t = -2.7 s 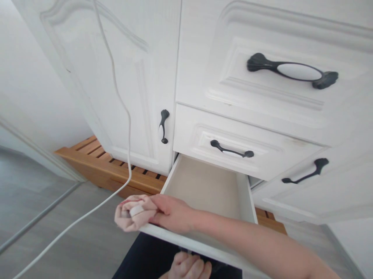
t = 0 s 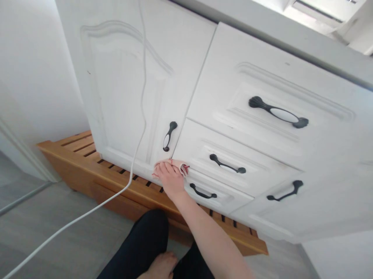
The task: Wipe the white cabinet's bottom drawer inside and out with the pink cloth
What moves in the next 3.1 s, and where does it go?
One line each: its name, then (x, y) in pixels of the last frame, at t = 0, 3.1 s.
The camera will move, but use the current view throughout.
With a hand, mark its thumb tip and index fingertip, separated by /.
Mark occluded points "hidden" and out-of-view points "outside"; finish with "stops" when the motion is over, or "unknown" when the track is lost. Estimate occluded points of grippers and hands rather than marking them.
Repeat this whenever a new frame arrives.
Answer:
pink cloth: (180, 168) (235, 229)
right hand: (161, 173)/(156, 167) (236, 229)/(229, 225)

